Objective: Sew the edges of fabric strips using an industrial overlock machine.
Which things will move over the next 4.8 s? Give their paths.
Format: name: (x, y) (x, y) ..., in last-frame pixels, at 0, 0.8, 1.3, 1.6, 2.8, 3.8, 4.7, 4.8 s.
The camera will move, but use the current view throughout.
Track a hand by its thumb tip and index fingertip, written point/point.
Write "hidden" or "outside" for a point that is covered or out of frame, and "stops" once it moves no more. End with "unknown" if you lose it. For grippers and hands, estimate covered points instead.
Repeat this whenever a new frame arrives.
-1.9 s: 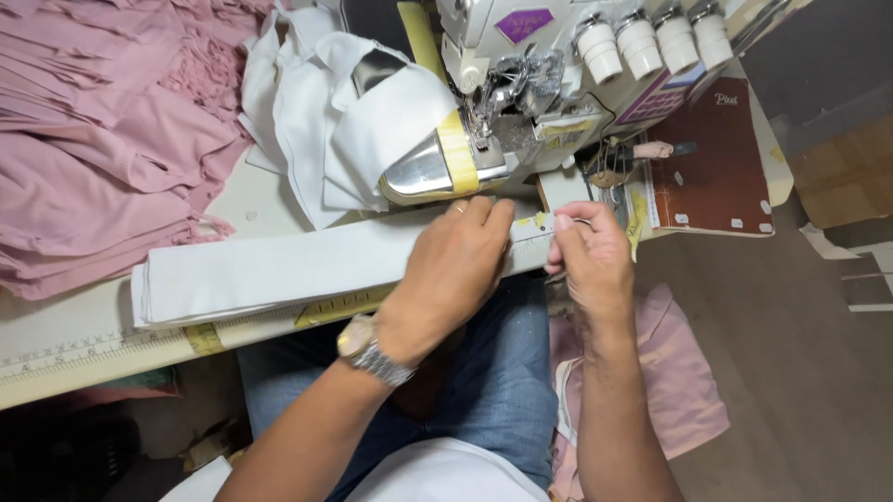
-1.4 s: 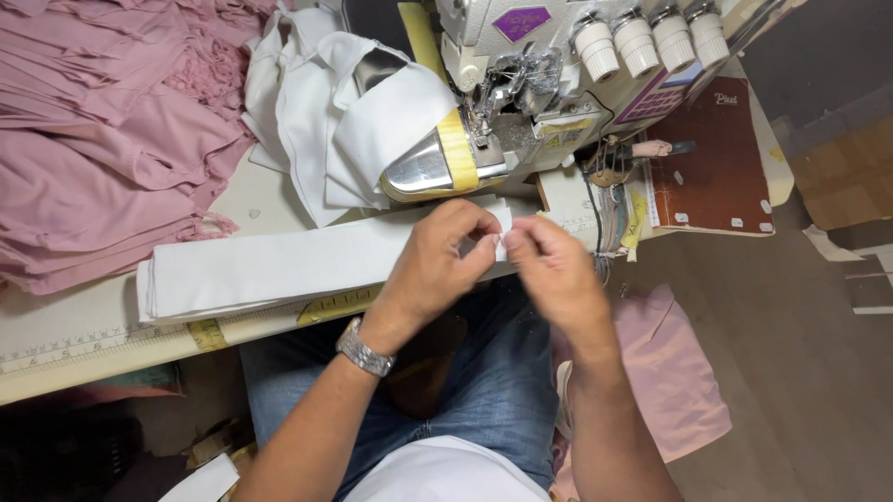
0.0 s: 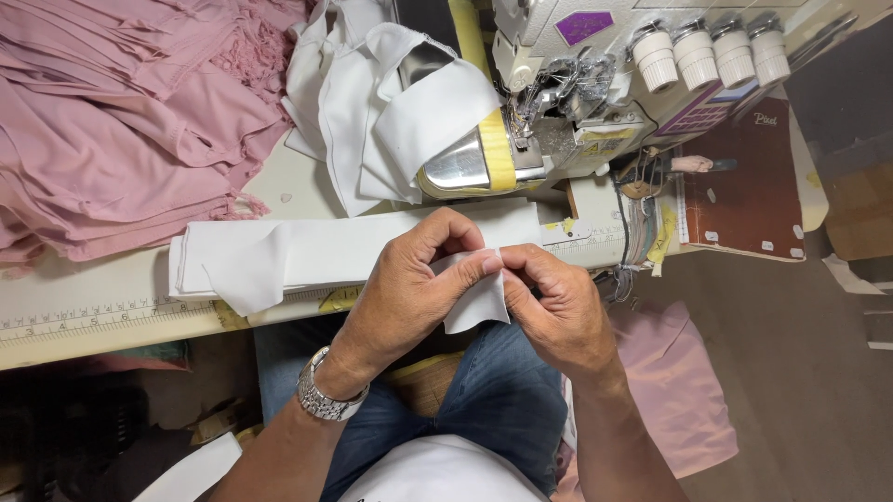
white fabric strip: (474, 297) (506, 191) (483, 158) (434, 119) stops
white fabric strip: (342, 250) (342, 250) (342, 250) (342, 250) (419, 257) (493, 315) (525, 216) (522, 199)
left hand: (496, 258)/(481, 257) (514, 159)/(515, 160) (488, 129)/(486, 132) (422, 91)/(416, 56) (342, 283)/(367, 221) (501, 270)/(489, 280) (525, 192)/(529, 186) (526, 175)/(526, 174)
right hand: (500, 273)/(485, 262) (541, 185)/(548, 171) (532, 179)/(539, 173) (554, 223)/(554, 216) (586, 215)/(576, 228) (517, 279)/(504, 272) (552, 202)/(551, 189) (549, 197)/(555, 183)

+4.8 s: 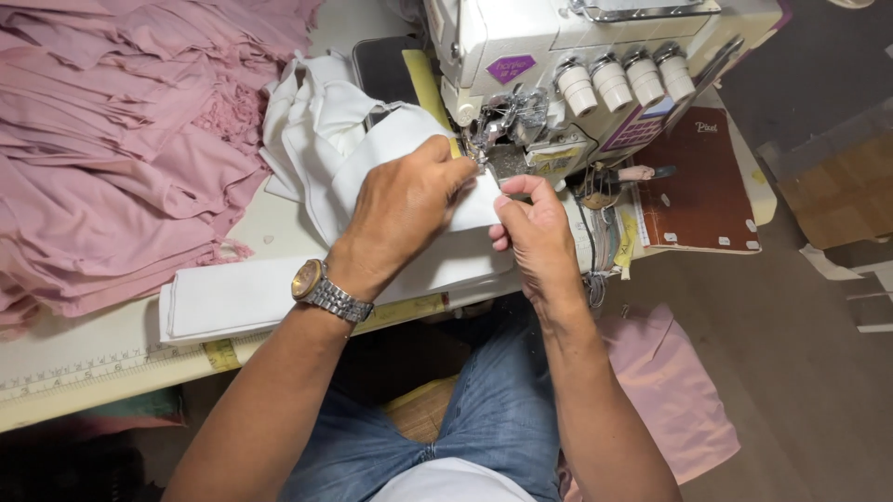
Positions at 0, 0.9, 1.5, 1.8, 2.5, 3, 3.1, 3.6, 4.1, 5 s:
white fabric strip: (472, 205) (404, 136) (380, 151) stops
white fabric strip: (279, 289) (279, 289) (330, 290) (324, 287) (263, 311) (426, 320) (423, 321) (429, 332) (469, 219) (466, 223)
left hand: (470, 182)/(471, 181) (390, 113)/(380, 82) (491, 261)/(489, 261) (480, 271)/(483, 258) (103, 313)/(85, 279) (445, 279)/(437, 287) (443, 283)/(433, 289) (441, 286)/(433, 254) (462, 188)/(461, 190) (458, 189)/(458, 188)
right hand: (499, 202)/(504, 189) (506, 223)/(508, 215) (550, 249)/(546, 247) (493, 253)/(489, 259) (476, 254)/(478, 268) (456, 291)/(447, 289) (452, 291)/(442, 289) (460, 286)/(445, 290) (517, 217)/(520, 203) (490, 245)/(479, 212)

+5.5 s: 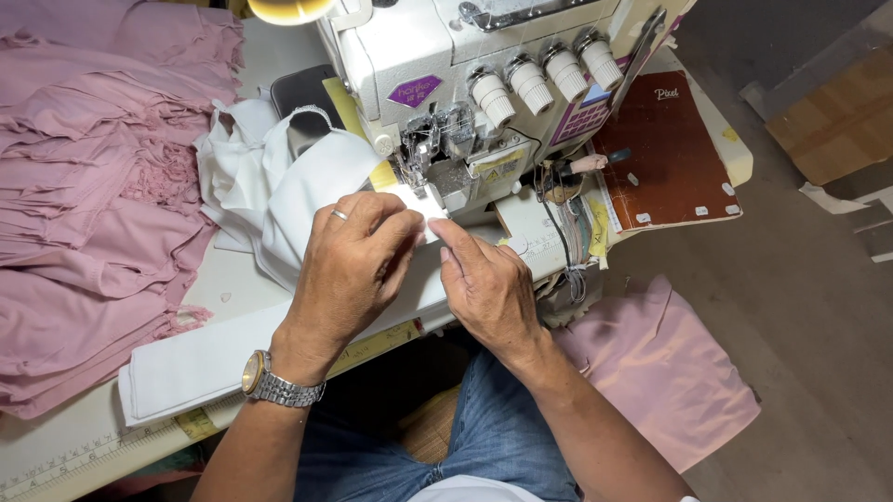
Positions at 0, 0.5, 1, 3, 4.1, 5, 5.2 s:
white fabric strip: (419, 206) (399, 194) (330, 158) stops
white fabric strip: (251, 343) (251, 343) (251, 343) (251, 343) (239, 329) (349, 313) (382, 308)
left hand: (415, 234)/(415, 230) (399, 216)/(399, 205) (315, 216)/(312, 195) (436, 256)/(434, 259) (420, 283)/(413, 264) (352, 292)/(353, 280) (402, 268)/(407, 277)
right hand: (452, 252)/(432, 223) (451, 243)/(427, 213) (503, 303)/(498, 271) unknown

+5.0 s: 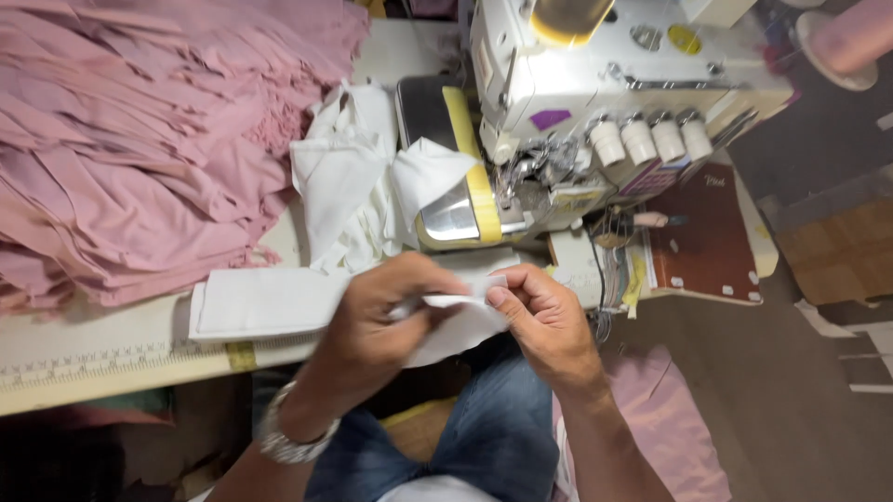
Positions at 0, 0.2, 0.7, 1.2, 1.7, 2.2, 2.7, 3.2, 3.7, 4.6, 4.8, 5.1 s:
white fabric strip: (458, 328) (488, 332) (470, 339) (496, 310) (504, 237) (457, 169) (446, 176) stops
white fabric strip: (314, 297) (314, 297) (314, 297) (314, 297) (314, 297) (314, 297) (364, 311) (456, 286) (333, 306) (472, 352) (508, 295) (509, 244)
left hand: (445, 306)/(450, 296) (497, 297)/(498, 306) (487, 307)/(470, 310) (500, 272)/(502, 253) (503, 211)/(502, 214) (448, 150)/(442, 138) (522, 297)/(510, 295) (412, 306)/(427, 266) (198, 286)/(230, 294) (489, 314)/(479, 282) (506, 268)/(512, 257) (506, 223)/(508, 224)
right hand: (495, 291)/(489, 297) (506, 305)/(490, 302) (490, 310)/(477, 303) (530, 270)/(518, 264) (524, 235)/(532, 224) (537, 257)/(537, 252) (575, 295)/(569, 288) (537, 273)/(527, 281) (495, 281)/(498, 288) (499, 317)/(484, 319) (530, 269)/(521, 261) (529, 240)/(535, 228)

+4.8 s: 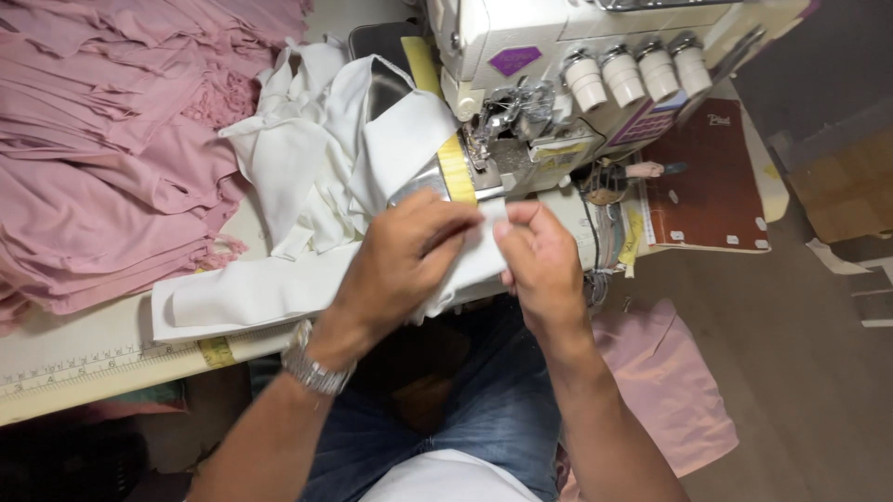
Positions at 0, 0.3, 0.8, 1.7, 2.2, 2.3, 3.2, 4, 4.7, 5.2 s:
white fabric strip: (477, 259) (479, 204) (442, 157) (397, 139) (397, 139) (397, 139) (397, 139) (397, 139) (397, 139) hidden
white fabric strip: (310, 283) (310, 283) (310, 283) (332, 285) (375, 262) (346, 270) (418, 325) (425, 322) (473, 204) (420, 139)
left hand: (470, 230)/(476, 218) (470, 181)/(473, 183) (429, 133)/(432, 136) (489, 255)/(493, 255) (230, 287)/(252, 253) (142, 292)/(146, 263) (441, 292)/(446, 288) (448, 279)/(439, 249) (466, 173)/(466, 178) (399, 122)/(400, 106)
right hand: (501, 229)/(492, 222) (500, 198)/(506, 185) (497, 196)/(501, 195) (559, 249)/(542, 254) (547, 218)/(534, 233) (542, 223)/(533, 235) (453, 282)/(445, 288) (449, 288)/(429, 288) (499, 199)/(508, 188) (532, 235)/(532, 227)

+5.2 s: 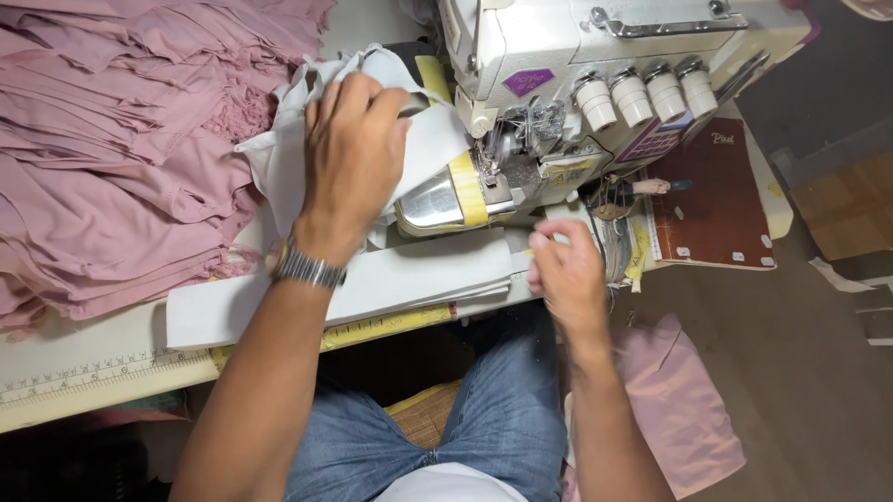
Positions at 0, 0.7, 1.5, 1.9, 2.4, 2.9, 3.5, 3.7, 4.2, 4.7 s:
white fabric strip: (428, 144) (408, 140) (408, 140) (408, 140) (408, 140) (408, 140) (408, 140) hidden hidden hidden
white fabric strip: (356, 284) (331, 287) (275, 280) (459, 297) (447, 302) (464, 285) (481, 200) (464, 176) (412, 156) (412, 156)
white fabric strip: hidden hidden (300, 272) (300, 272) (300, 272) (300, 272) (300, 272) (300, 272) (300, 272) (359, 273)
left hand: (407, 127)/(409, 111) (499, 259)/(499, 266) (52, 285)/(46, 273) (460, 263)/(459, 263) (454, 264)/(452, 256) (458, 257)/(459, 234) (464, 172)/(476, 174) (448, 153)/(456, 158) (479, 237)/(488, 229) (497, 261)/(502, 259)
right hand: (535, 238)/(535, 231) (557, 253)/(547, 254) (511, 227)/(505, 238) (480, 265)/(472, 263) (470, 273)/(460, 270) (490, 252)/(477, 254) (504, 194)/(513, 187) (504, 190)/(512, 185) (558, 237)/(557, 232) (528, 249)/(518, 260)

